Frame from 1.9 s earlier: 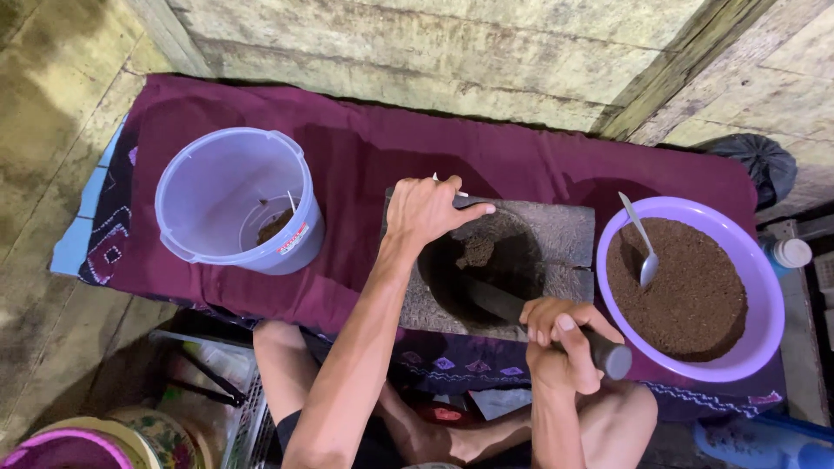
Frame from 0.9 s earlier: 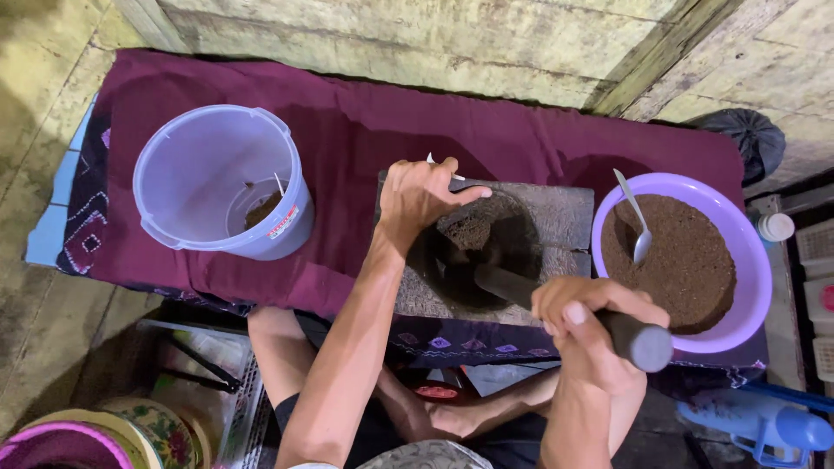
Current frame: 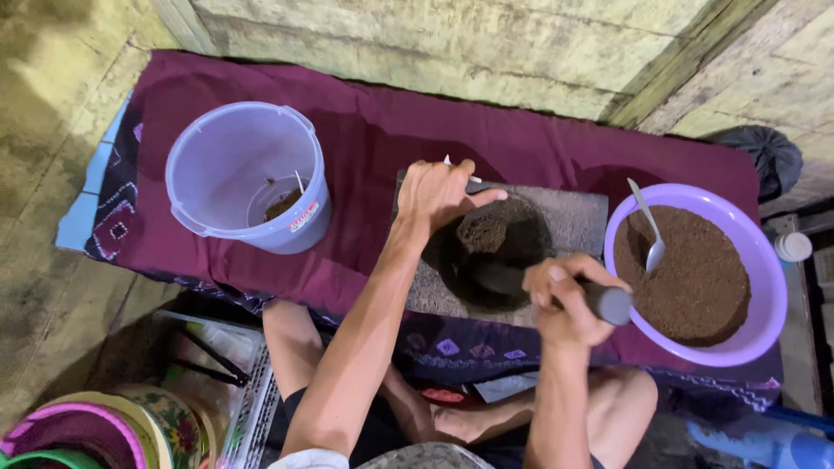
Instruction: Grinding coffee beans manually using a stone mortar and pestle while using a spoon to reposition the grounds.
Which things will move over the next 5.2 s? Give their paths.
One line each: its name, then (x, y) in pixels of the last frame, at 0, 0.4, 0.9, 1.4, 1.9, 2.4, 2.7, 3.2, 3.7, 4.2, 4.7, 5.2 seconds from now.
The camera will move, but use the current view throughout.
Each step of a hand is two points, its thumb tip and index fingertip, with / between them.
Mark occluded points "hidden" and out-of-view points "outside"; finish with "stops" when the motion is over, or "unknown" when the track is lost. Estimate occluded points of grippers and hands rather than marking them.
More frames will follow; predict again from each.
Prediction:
dark cylindrical pestle: (547, 288) (555, 296) (568, 329) (554, 319) (549, 304) (534, 292) (544, 300) (532, 303) (514, 293) (542, 306) (550, 310) (587, 323)
right hand: (552, 274)/(554, 296) (556, 289)/(559, 304) (558, 341)/(559, 350) (559, 327)/(561, 340) (548, 300)/(552, 313) (528, 283)/(531, 302) (530, 278)/(533, 308) (527, 287)/(535, 305) (517, 303)/(520, 314) (554, 308)/(554, 317) (559, 316)/(558, 341) (589, 314)/(591, 339)

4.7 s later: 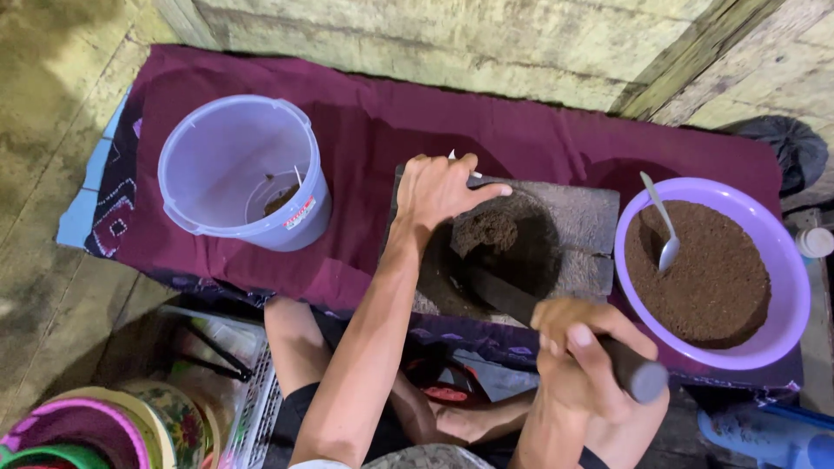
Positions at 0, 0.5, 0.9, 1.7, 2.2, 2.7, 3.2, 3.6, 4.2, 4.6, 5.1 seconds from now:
dark cylindrical pestle: (558, 323) (599, 338) (575, 311) (581, 336) (556, 312) (553, 320) (555, 327) (557, 337) (536, 325) (531, 330) (532, 337)
right hand: (568, 330)/(567, 356) (601, 329)/(602, 355) (566, 290)/(565, 317) (590, 319)/(584, 351) (566, 300)/(562, 325) (552, 317)/(557, 333) (563, 329)/(559, 339) (580, 348)/(583, 359) (554, 336)/(547, 344) (539, 350)/(534, 357) (540, 358)/(537, 366)

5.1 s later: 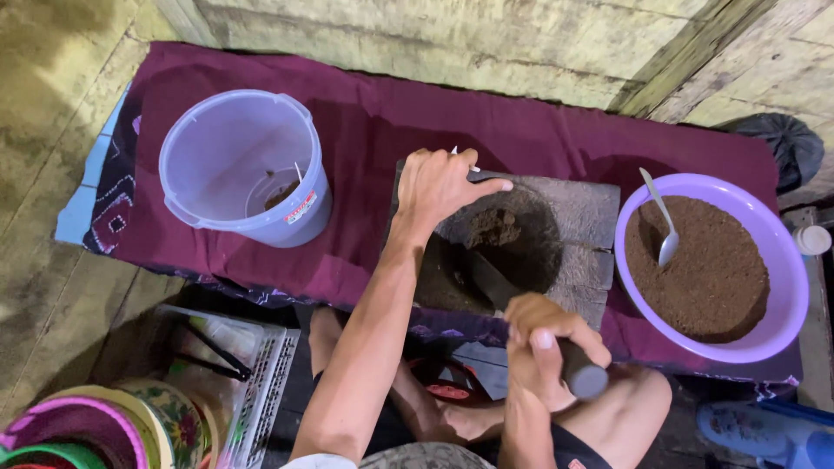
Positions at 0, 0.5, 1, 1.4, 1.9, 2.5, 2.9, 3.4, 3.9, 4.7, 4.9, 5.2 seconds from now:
dark cylindrical pestle: (532, 322) (530, 300) (581, 301) (576, 299) (590, 259) (576, 229) (577, 216) (595, 202) (556, 206) (551, 212) (530, 205) (518, 221)
left hand: (507, 187)/(462, 174) (505, 188)/(466, 171) (506, 185)/(464, 170) (505, 187)/(462, 174) (507, 188)/(465, 172) (508, 178)/(467, 169) (498, 160)/(467, 173) (493, 153)/(463, 177) (486, 158)/(465, 174) stops
right hand: (540, 341)/(537, 350) (558, 317)/(548, 331) (610, 297)/(600, 320) (592, 282)/(586, 311) (640, 235)/(626, 265) (610, 190)/(603, 221) (603, 179)/(600, 204) (629, 168)/(623, 189) (590, 162)/(578, 196) (557, 171)/(559, 202) (537, 161)/(546, 191) (507, 184)/(518, 212)

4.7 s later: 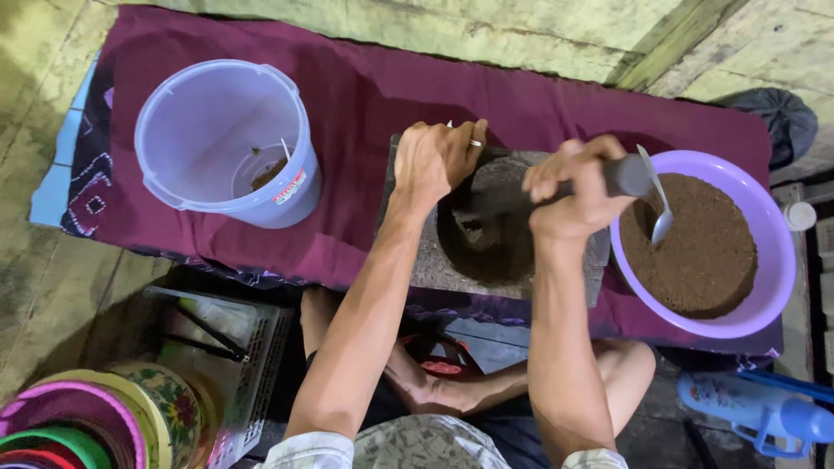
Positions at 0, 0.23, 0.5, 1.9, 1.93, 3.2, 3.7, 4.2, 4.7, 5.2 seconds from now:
dark cylindrical pestle: (554, 189) (533, 181) (520, 198) (567, 255) (571, 257) (580, 281) (565, 281) (521, 250) (545, 268) (563, 267)
right hand: (562, 146)/(563, 178) (541, 136)/(550, 167) (510, 159)/(520, 189) (566, 231)/(571, 257) (568, 231)/(574, 258) (594, 269)/(594, 285) (571, 268)/(568, 292) (527, 248)/(530, 268) (569, 268)/(557, 287) (580, 254)/(575, 279)

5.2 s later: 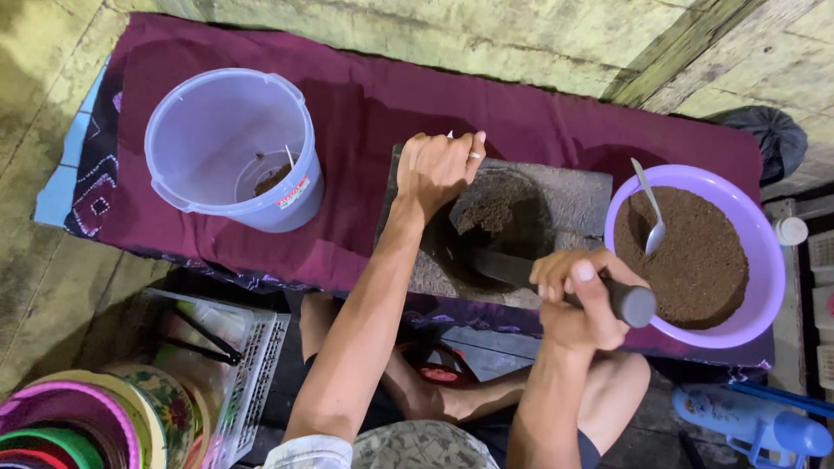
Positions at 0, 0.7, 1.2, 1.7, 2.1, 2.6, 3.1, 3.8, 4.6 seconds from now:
dark cylindrical pestle: (555, 280) (579, 268) (574, 241) (550, 226) (545, 207) (543, 200) (555, 192) (537, 205) (529, 215)
right hand: (571, 268)/(566, 292) (596, 236)/(581, 272) (616, 212)/(603, 241) (581, 184)/(571, 218) (566, 158)/(562, 194) (580, 146)/(574, 182) (584, 142)/(576, 175) (548, 151)/(553, 187) (535, 171)/(540, 202)

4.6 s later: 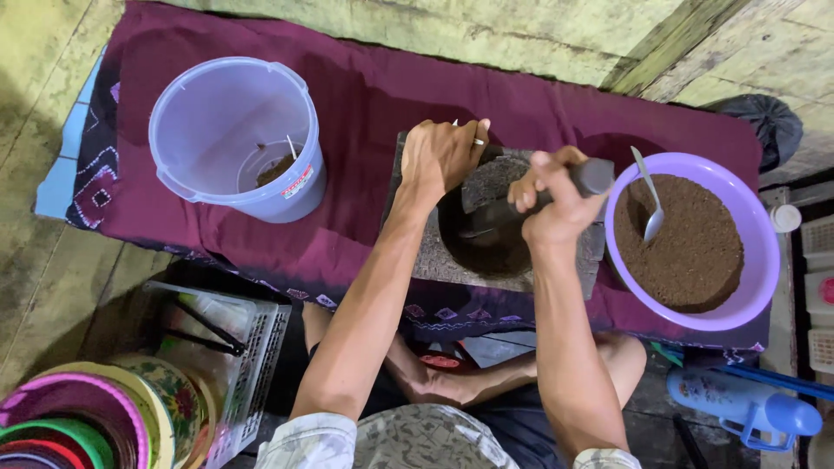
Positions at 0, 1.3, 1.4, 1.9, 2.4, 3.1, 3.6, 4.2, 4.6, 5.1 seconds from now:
dark cylindrical pestle: (534, 199) (541, 133) (539, 136) (543, 131) (544, 130) stops
small white plastic spoon: (469, 134) (472, 119) (470, 118) (457, 108) (461, 169) (520, 184) (531, 190) (533, 198) (534, 201) (520, 211)
rectangular stone mortar: (495, 219) (497, 200) (494, 201) (492, 194) stops
left hand: (484, 128)/(463, 151) (485, 112)/(466, 127) (484, 113)/(466, 124) (468, 103)/(464, 104) (468, 175)/(470, 164) (518, 196)/(530, 190) (528, 196)/(535, 200) (528, 214)/(522, 211) (508, 138)/(507, 130) (548, 140)/(551, 111)
right hand: (539, 156)/(544, 187) (547, 63)/(547, 93) (547, 65)/(546, 93) (544, 67)/(544, 79) (564, 104)/(572, 94) (592, 163)/(584, 155) (594, 165)/(584, 159) (589, 171)/(579, 164) (549, 192)/(539, 178) (525, 185)/(528, 199)

